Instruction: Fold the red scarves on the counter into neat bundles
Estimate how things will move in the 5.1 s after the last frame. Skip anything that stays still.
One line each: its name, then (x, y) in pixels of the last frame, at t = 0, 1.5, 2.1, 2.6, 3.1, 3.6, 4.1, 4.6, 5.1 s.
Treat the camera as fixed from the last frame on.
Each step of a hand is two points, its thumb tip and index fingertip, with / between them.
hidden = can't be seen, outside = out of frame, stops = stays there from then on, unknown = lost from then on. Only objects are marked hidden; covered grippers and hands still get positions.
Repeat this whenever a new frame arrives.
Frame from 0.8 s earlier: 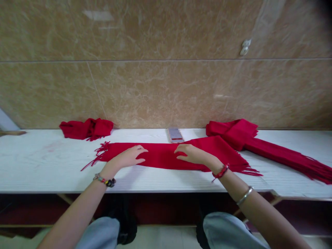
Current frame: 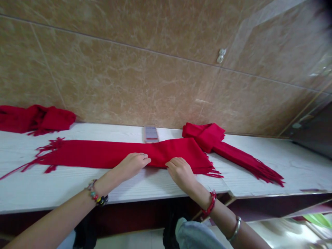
red fringed scarf: (132, 154) (145, 163) (138, 163) (142, 160) (140, 160) (139, 160) stops
left hand: (144, 161)/(147, 164) (55, 160)/(68, 158) (11, 152)/(27, 150) (57, 151)/(62, 144) (35, 139)/(37, 140) (30, 157)/(34, 154) (37, 164)/(50, 157) (28, 163)/(40, 163) (43, 154)/(56, 153)
right hand: (168, 166)/(168, 169) (91, 170)/(90, 168) (88, 168)/(84, 170) stops

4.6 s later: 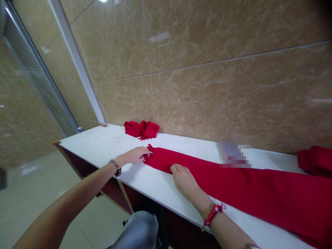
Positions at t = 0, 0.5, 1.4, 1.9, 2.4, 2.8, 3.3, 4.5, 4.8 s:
red fringed scarf: (223, 183) (223, 183) (222, 182) (222, 182) (222, 182) (224, 183) (224, 183) (229, 186) (234, 185)
left hand: (142, 156)/(147, 157) (148, 151)/(153, 152) (140, 147)/(148, 147) (142, 147)/(150, 147) (141, 148)/(150, 148) (136, 146)/(141, 146) (136, 147)/(139, 146) (155, 150)/(155, 144) (175, 165)/(177, 156)
right hand: (175, 173)/(171, 172) (176, 173)/(171, 172) (176, 173)/(170, 171) (176, 173)/(170, 171) (176, 173)/(170, 172) (176, 173)/(170, 172) (175, 173)/(170, 171) (170, 175)/(172, 165) (183, 180)/(188, 166)

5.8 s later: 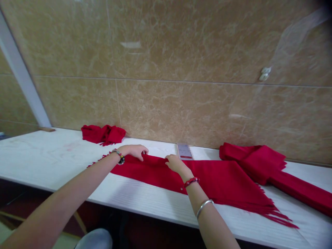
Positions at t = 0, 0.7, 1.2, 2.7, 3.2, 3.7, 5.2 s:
left hand: (141, 159)/(145, 157) (132, 162)/(137, 163) (132, 154)/(139, 151) (127, 149)/(131, 142) (122, 165)/(126, 155) (118, 166)/(127, 165) (108, 174)/(118, 174)
right hand: (167, 163)/(166, 160) (171, 166)/(166, 166) (170, 161)/(168, 157) (173, 154)/(171, 148) (174, 182)/(165, 178) (175, 181)/(170, 180) (173, 198)/(165, 187)

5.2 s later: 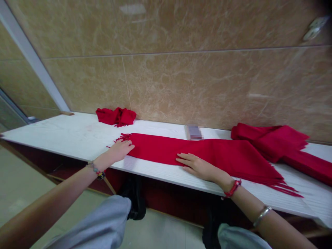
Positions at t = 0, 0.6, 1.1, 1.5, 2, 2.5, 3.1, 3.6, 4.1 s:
red fringed scarf: (192, 154) (186, 152) (182, 152) (182, 150) (181, 150) (182, 149) (179, 149) (181, 150) (182, 150)
left hand: (126, 149)/(133, 149) (160, 145)/(158, 137) (164, 143)/(164, 137) (150, 136)/(147, 132) (174, 150)/(172, 142) (179, 149)/(173, 140) (202, 157)/(196, 145) (211, 165)/(206, 152) (171, 142)/(165, 135)
right hand: (183, 168)/(175, 161) (187, 162)/(185, 150) (198, 148)/(201, 141) (220, 146)/(220, 141) (212, 155)/(207, 148) (236, 149)/(235, 140) (239, 149)/(241, 143) (222, 147)/(225, 142) (183, 151)/(185, 142)

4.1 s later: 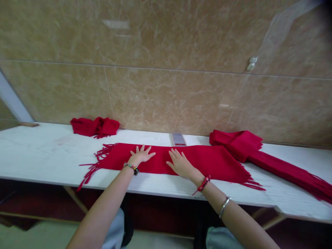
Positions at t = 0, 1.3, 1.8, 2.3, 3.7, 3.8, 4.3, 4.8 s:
red fringed scarf: (169, 160) (169, 160) (170, 160) (171, 160) (173, 155) (177, 153) (214, 156) (211, 160)
left hand: (157, 152)/(151, 146) (151, 151)/(144, 146) (161, 157)/(157, 149) (159, 152)/(159, 146) (166, 135)/(167, 134) (171, 131)/(172, 130) (218, 129)/(219, 130) (218, 140)/(215, 141)
right hand: (169, 161)/(171, 152) (198, 158)/(197, 152) (171, 168)/(171, 159) (166, 174)/(161, 170) (174, 162)/(172, 165) (183, 159)/(180, 161) (249, 161)/(237, 156) (244, 166)/(236, 164)

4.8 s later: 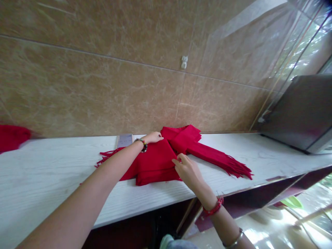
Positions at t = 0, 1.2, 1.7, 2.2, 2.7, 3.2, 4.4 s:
red fringed scarf: (155, 163) (148, 163) (149, 162) (142, 166) (149, 165) (150, 165) (160, 165)
left hand: (164, 139)/(162, 140) (130, 155)/(135, 152) (117, 179)/(123, 179) (115, 188)/(114, 184) (113, 161)/(115, 162) (122, 159)/(123, 159) (144, 167)/(140, 149)
right hand: (178, 163)/(173, 163) (154, 174)/(149, 170) (141, 173)/(139, 172) (135, 190)/(132, 173) (115, 194)/(111, 189) (105, 194)/(101, 192) (150, 154)/(144, 150)

